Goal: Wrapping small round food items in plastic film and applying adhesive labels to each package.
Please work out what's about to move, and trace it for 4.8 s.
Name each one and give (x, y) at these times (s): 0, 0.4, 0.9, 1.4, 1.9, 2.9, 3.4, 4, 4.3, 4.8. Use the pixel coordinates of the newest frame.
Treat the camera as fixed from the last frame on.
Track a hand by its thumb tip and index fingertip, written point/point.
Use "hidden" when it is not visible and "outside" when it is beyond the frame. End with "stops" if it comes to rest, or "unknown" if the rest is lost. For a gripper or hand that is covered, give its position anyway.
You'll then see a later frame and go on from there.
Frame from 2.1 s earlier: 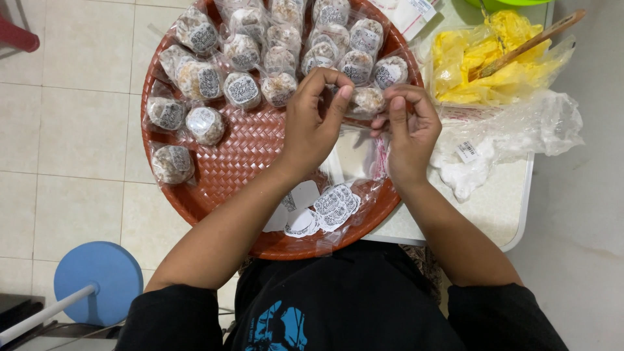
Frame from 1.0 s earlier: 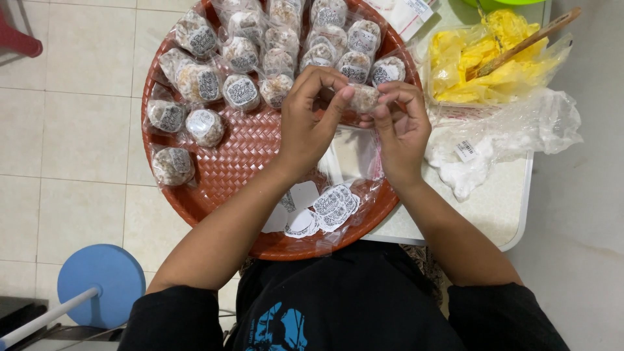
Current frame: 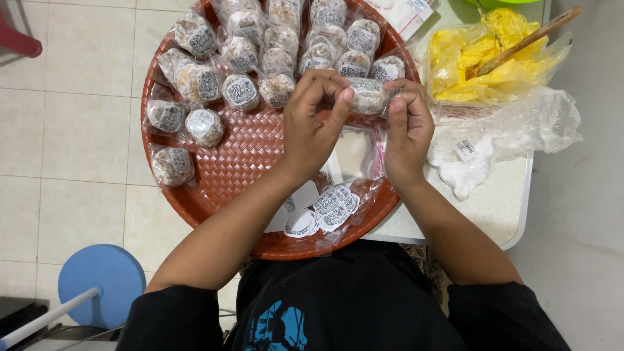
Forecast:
wrapped round pastry with label: (368, 97) (373, 90) (375, 91) (366, 99) (357, 107) (371, 93) (362, 97) (193, 43) (216, 139) (218, 153)
left hand: (348, 90)/(340, 104) (350, 95)/(343, 110) (348, 105)/(334, 100) (369, 109)/(361, 77) (357, 96)/(355, 86) (360, 110)/(352, 77) (354, 98)/(349, 80) (200, 71)/(166, 26) (216, 157)/(206, 130) (203, 78)/(195, 40)
right hand: (400, 97)/(390, 110) (397, 100)/(393, 120) (397, 105)/(398, 118) (396, 107)/(396, 123) (375, 107)/(380, 77) (369, 107)/(390, 88) (373, 102)/(383, 78) (396, 100)/(388, 91) (395, 101)/(388, 91) (379, 105)/(380, 97)

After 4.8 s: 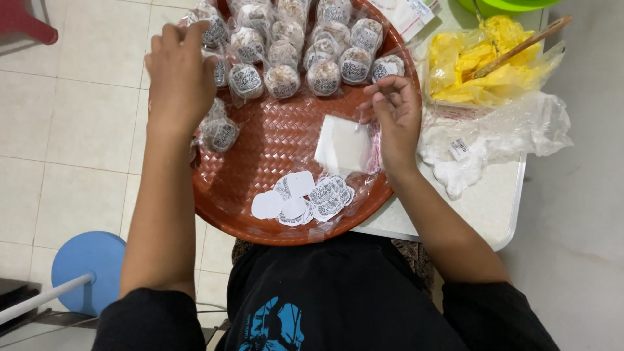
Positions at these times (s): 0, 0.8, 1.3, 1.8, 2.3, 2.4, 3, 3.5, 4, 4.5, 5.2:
wrapped round pastry with label: (246, 81) (356, 112) (362, 102) (360, 100) (354, 100) (354, 102) (353, 101) (351, 107) (349, 113) (354, 113) (357, 119)
left hand: (210, 60)/(205, 24) (343, 88)/(356, 79) (361, 85)/(367, 69) (357, 78)/(353, 80) (348, 70)/(347, 74) (349, 71)/(353, 64) (355, 85)/(357, 76) (360, 91)/(362, 89) (361, 94)/(361, 93) (363, 98)/(358, 95) (366, 103)/(364, 101)
right hand: (376, 96)/(377, 87) (366, 104)/(354, 88) (346, 109)/(372, 69) (359, 100)/(378, 70) (383, 87)/(385, 89) (385, 85)/(385, 86) (383, 92)/(402, 71) (361, 102)/(370, 100) (356, 104)/(368, 94) (367, 100)/(371, 107) (382, 105)/(378, 113)

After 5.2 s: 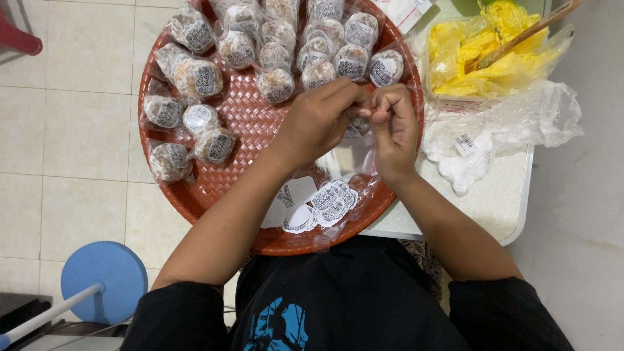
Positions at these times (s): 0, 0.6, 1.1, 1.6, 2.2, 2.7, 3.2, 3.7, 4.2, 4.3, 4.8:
wrapped round pastry with label: (357, 124) (341, 111) (334, 101) (350, 105) (352, 104) (357, 103) (365, 107) (361, 102) (363, 100) (363, 101) (365, 96)
left hand: (366, 107)/(363, 105) (345, 82)/(339, 85) (328, 65)/(323, 73) (338, 71)/(335, 75) (337, 73)/(336, 78) (340, 74)/(339, 79) (356, 86)/(353, 90) (351, 81)/(350, 87) (353, 83)/(354, 85) (351, 81)/(353, 85) (352, 82)/(348, 88)
right hand: (383, 111)/(379, 118) (418, 96)/(412, 102) (422, 87)/(417, 93) (378, 93)/(375, 92) (385, 94)/(383, 97) (384, 91)/(387, 94) (393, 89)/(396, 95) (391, 88)/(387, 97) stops

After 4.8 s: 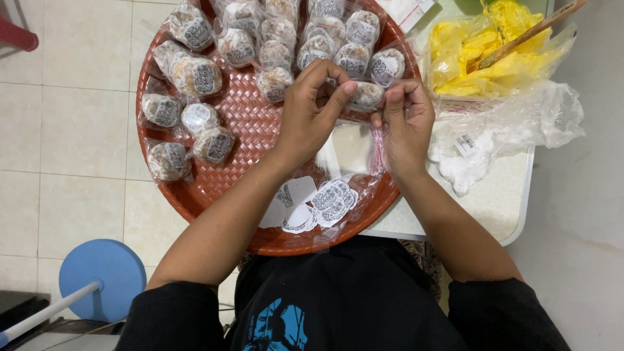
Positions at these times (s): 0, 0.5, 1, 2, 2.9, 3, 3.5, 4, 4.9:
wrapped round pastry with label: (366, 97) (368, 95) (370, 96) (366, 96) (367, 83) stops
right hand: (395, 88)/(389, 98) (395, 87)/(391, 100) (402, 90)/(399, 101) (394, 87)/(390, 101) (393, 88)/(387, 103) (392, 88)/(387, 101) (390, 90)/(386, 103) (391, 92)/(386, 104) (393, 98)/(384, 111)

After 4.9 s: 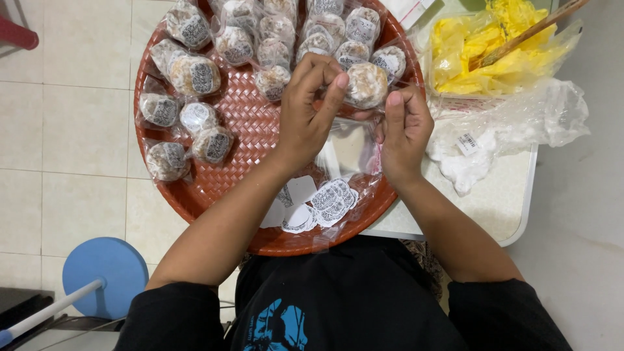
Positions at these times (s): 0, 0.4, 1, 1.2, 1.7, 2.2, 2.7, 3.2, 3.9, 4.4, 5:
wrapped round pastry with label: (366, 86) (370, 81) (370, 83) (369, 84) (361, 87) (357, 88) (360, 111) (361, 107) (199, 64) (233, 86) (233, 86)
wrapped round pastry with label: (234, 46) (234, 46) (234, 46) (234, 46) (234, 46) (234, 46) (234, 46) (234, 46) (234, 46) (234, 46) (220, 36)
left hand: (342, 79)/(341, 88) (344, 81)/(342, 93) (347, 89)/(335, 64) (345, 92)/(345, 50) (360, 105)/(350, 59) (353, 108)/(351, 64) (332, 96)/(368, 62) (360, 132)/(357, 93) (211, 70)/(195, 63) (199, 52)/(182, 19) (189, 38)/(198, 25)
right hand: (393, 98)/(384, 111) (393, 97)/(390, 114) (389, 98)/(390, 110) (390, 99)/(391, 113) (384, 103)/(385, 115) (391, 88)/(363, 97) (367, 108)/(361, 97) (367, 113)/(375, 87) (382, 97)/(379, 89) (383, 91)/(372, 99) (382, 90)/(370, 99)

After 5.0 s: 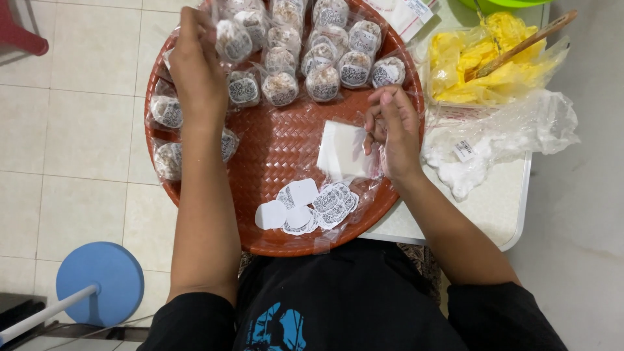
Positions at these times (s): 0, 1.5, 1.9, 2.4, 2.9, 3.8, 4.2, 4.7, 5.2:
wrapped round pastry with label: (232, 42) (355, 109) (351, 112) (344, 126) (345, 126) (335, 104) (339, 107) (340, 108) (348, 115)
left hand: (201, 44)/(211, 32) (344, 92)/(338, 87) (349, 106)/(353, 105) (354, 110)/(353, 108) (355, 110)/(355, 110) (322, 87)/(325, 90) (330, 85)/(329, 88) (326, 79)/(321, 78) (335, 83)/(330, 84)
right hand: (383, 95)/(372, 104) (350, 122)/(364, 98) (369, 110)/(383, 88) (354, 120)/(365, 111) (356, 115)/(362, 105) (386, 120)/(384, 130) (425, 102)/(432, 114) (416, 92)/(418, 99) (375, 108)/(369, 93)

